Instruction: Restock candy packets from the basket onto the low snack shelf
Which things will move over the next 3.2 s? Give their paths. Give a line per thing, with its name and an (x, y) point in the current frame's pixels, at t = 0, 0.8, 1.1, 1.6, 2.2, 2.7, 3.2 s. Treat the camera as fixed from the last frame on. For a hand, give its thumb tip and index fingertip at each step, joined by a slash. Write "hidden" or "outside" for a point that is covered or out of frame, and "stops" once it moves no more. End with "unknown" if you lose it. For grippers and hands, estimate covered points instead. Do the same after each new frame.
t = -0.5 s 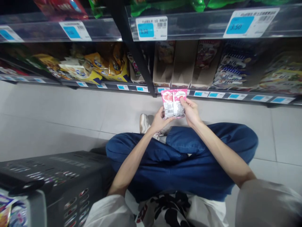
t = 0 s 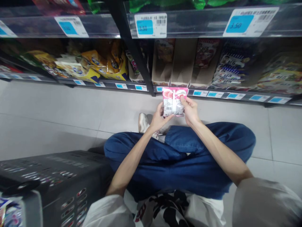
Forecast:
pink peach gummy candy packet: (174, 102) (174, 101) (166, 99) (166, 103) (167, 103) (167, 106) (174, 118)
left hand: (173, 116)/(165, 101) (168, 114)/(170, 105) (170, 115)/(169, 106) (169, 119)/(170, 106) (169, 118)/(169, 104) (172, 114)/(168, 102) (171, 114)/(173, 115)
right hand: (181, 96)/(177, 98) (180, 96)/(177, 99) (174, 100)/(173, 101) (174, 100)/(182, 106) (175, 101)/(181, 106) (173, 101)/(171, 97) (175, 118)/(173, 109)

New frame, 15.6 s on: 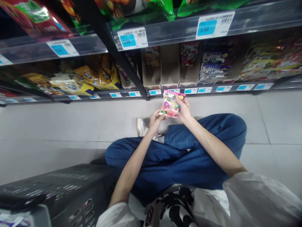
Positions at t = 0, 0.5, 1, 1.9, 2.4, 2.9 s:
pink peach gummy candy packet: (172, 104) (171, 104) (173, 116) (268, 54) hidden hidden
left hand: (166, 114)/(164, 110) (165, 113)/(164, 110) (168, 115)/(168, 112) (177, 126)/(180, 122) (174, 127)/(177, 127) (173, 128)/(176, 126)
right hand: (176, 96)/(177, 97) (174, 97)/(176, 98) (170, 118)/(174, 113) (261, 58)/(259, 61) unknown

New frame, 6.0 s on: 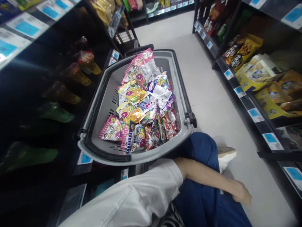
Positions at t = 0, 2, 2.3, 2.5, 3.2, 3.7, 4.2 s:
purple grape gummy candy packet: hidden (145, 86) (174, 64) (229, 125) outside outside outside

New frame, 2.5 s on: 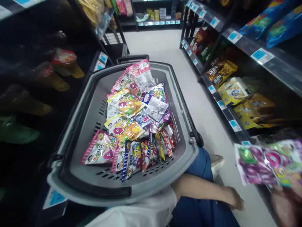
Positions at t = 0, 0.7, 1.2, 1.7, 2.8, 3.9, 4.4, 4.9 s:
purple grape gummy candy packet: (235, 149) (292, 223) outside (288, 226) outside outside outside outside

